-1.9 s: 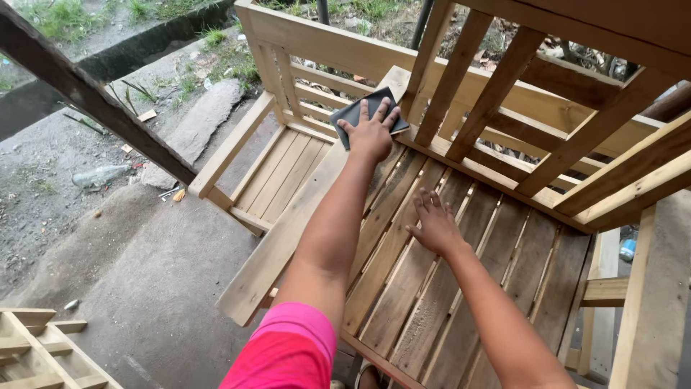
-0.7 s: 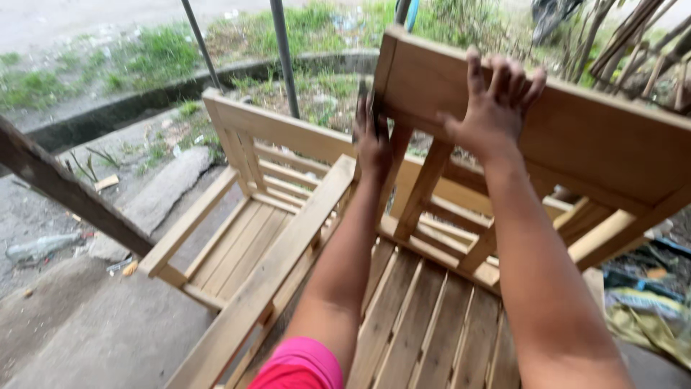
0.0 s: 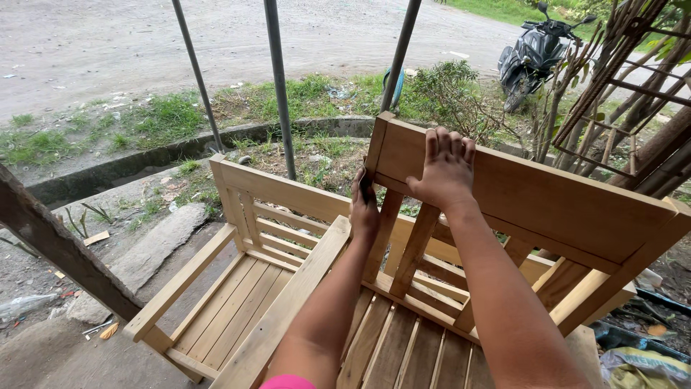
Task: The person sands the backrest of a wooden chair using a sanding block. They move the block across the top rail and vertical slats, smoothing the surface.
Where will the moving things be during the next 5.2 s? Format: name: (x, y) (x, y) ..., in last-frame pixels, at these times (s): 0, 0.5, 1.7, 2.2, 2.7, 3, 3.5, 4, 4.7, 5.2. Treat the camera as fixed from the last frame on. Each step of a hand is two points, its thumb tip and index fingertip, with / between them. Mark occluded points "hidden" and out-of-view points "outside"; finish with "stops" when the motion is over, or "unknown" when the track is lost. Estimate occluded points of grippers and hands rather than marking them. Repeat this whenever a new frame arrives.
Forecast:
dark gray folded sandpaper: (366, 186) (367, 170) (357, 189) (362, 159) (362, 149) (359, 157) (352, 197) (354, 188) (399, 96) (398, 107)
left hand: (372, 175)/(365, 156) (371, 165)/(362, 149) (363, 188)/(357, 171) (362, 142)/(384, 149) (362, 145)/(381, 152) (364, 157)/(378, 169) (357, 181)/(369, 192) (357, 176)/(369, 185) (397, 106)/(387, 124) (396, 114)/(385, 125)
right hand: (411, 182)/(431, 133) (423, 189)/(431, 133) (427, 189)/(431, 133) (424, 190)/(429, 134) (426, 191)/(429, 135) (425, 193)/(427, 138) (426, 191)/(425, 140) (425, 192)/(425, 137) stops

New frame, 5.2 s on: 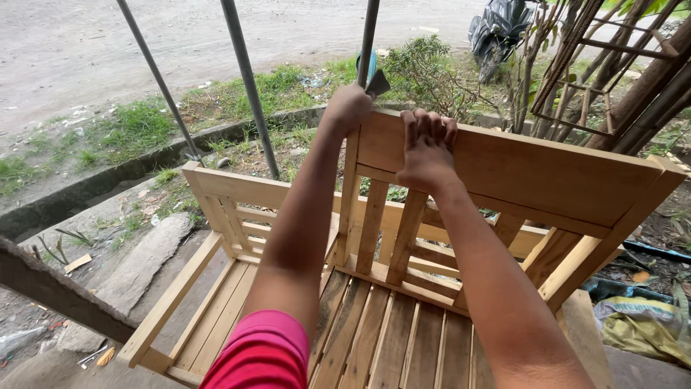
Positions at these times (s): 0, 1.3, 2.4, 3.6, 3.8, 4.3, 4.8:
dark gray folded sandpaper: (374, 85) (346, 108) (335, 117) (386, 101) (381, 95) (380, 95) (384, 98)
left hand: (372, 94)/(362, 107) (388, 101)/(373, 98) (374, 96)/(371, 98) (376, 105)/(369, 106) stops

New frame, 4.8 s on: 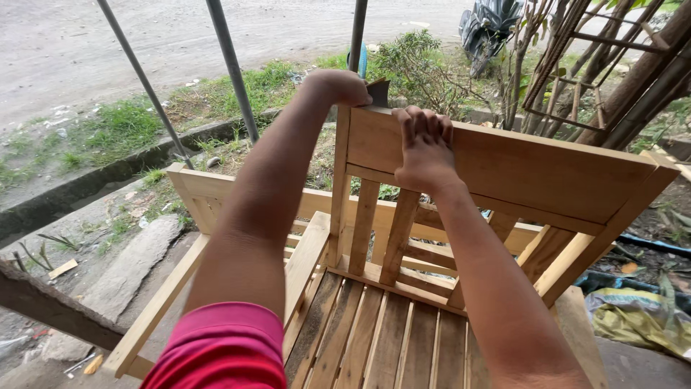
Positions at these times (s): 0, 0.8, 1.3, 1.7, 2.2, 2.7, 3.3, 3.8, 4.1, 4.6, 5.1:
dark gray folded sandpaper: (376, 94) (375, 94) (363, 97) (341, 103) (356, 104) (410, 101) (515, 122) (424, 104) (628, 144) (625, 147) (621, 150)
left hand: (364, 99)/(352, 102) (369, 99)/(358, 107) (358, 94)/(350, 110) (364, 85)/(359, 85) (388, 101)/(379, 117) (415, 104)/(405, 121) (516, 126)/(501, 131) (438, 107)/(435, 104) (630, 169)/(621, 161) (633, 168)/(631, 156) (617, 174)/(650, 150)
right hand: (407, 170)/(396, 111) (407, 171)/(394, 113) (407, 170)/(396, 112) (409, 170)/(395, 111) (481, 174)/(529, 137) (500, 181)/(553, 138) (490, 186)/(543, 148) (555, 191)/(664, 149) (552, 194)/(616, 150) (553, 196)/(618, 153) (560, 197)/(608, 152)

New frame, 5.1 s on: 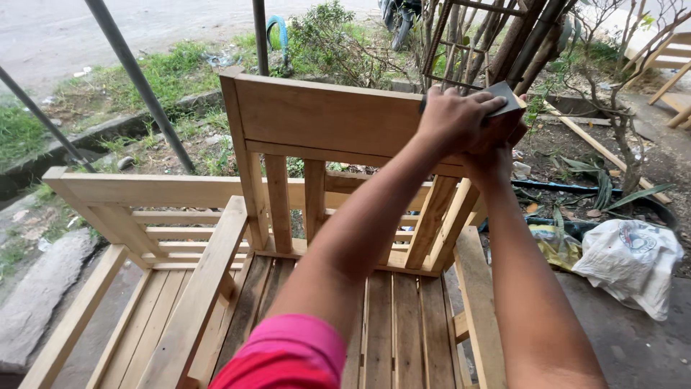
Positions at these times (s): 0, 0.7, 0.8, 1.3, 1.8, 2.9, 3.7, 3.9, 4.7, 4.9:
dark gray folded sandpaper: (486, 103) (471, 96) (389, 88) (496, 108) (497, 112) (480, 112) hidden hidden (468, 109) (464, 109)
left hand: (485, 124)/(506, 101) (466, 124)/(485, 98) (401, 106)/(415, 87) (520, 130)/(538, 105) (516, 117)/(516, 104) (517, 115)/(512, 121) (503, 100)/(498, 104) (509, 96)/(506, 99) (514, 133)/(500, 115) (518, 118)/(503, 109)
right hand: (451, 152)/(480, 107) (457, 145)/(508, 106) (458, 148)/(505, 110) (461, 140)/(488, 113) (457, 148)/(477, 115) (462, 149)/(472, 125) (454, 156)/(477, 134) (452, 159)/(469, 148) (456, 155)/(465, 139) (458, 154)/(471, 124)

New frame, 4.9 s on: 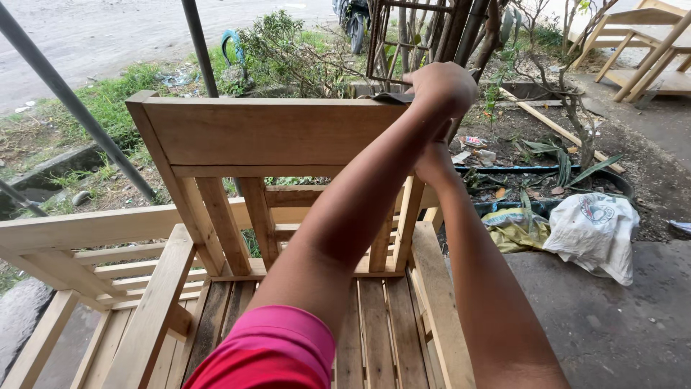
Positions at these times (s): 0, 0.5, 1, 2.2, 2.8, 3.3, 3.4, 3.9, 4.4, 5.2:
dark gray folded sandpaper: (399, 97) (402, 95) (414, 102) (425, 94) (211, 96) (391, 91) (340, 93) (262, 103) (204, 106) (147, 115)
left hand: (454, 101)/(438, 93) (456, 107)/(449, 115) (465, 114)/(452, 105) (437, 118)/(449, 86) (239, 99)/(233, 90) (410, 116)/(414, 87) (357, 113)/(361, 89) (310, 110)/(311, 80) (255, 82)/(258, 75) (202, 95)/(188, 77)
right hand: (401, 145)/(410, 113) (405, 148)/(419, 129) (399, 145)/(419, 110) (402, 142)/(407, 109) (406, 141)/(438, 117) (402, 136)/(443, 79) (405, 153)/(427, 85) (411, 143)/(430, 74) (423, 132)/(439, 62) (389, 127)/(375, 82)

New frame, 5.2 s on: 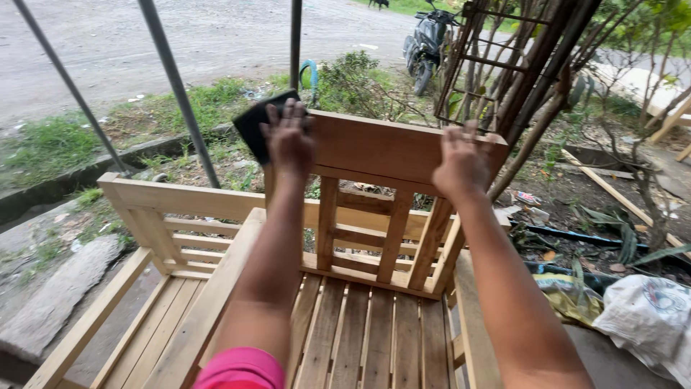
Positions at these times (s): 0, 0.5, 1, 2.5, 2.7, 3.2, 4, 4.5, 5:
dark gray folded sandpaper: (270, 125) (265, 131) (267, 129) (305, 136) (358, 135) (350, 161) (253, 149) (254, 148) (253, 113)
left hand: (312, 117)/(305, 102) (303, 119)/(298, 106) (310, 119)/(306, 112) (337, 143)/(323, 115) (368, 160)/(390, 141) (360, 188)/(376, 163) (282, 154)/(273, 136) (284, 150)/(279, 131) (281, 145)/(277, 125)
right hand: (455, 166)/(450, 127) (406, 162)/(391, 122) (404, 160)/(390, 128) (428, 151)/(415, 127) (433, 156)/(418, 126) (424, 159)/(419, 127) (370, 162)/(369, 119) (345, 161)/(338, 115) (345, 165)/(339, 116)

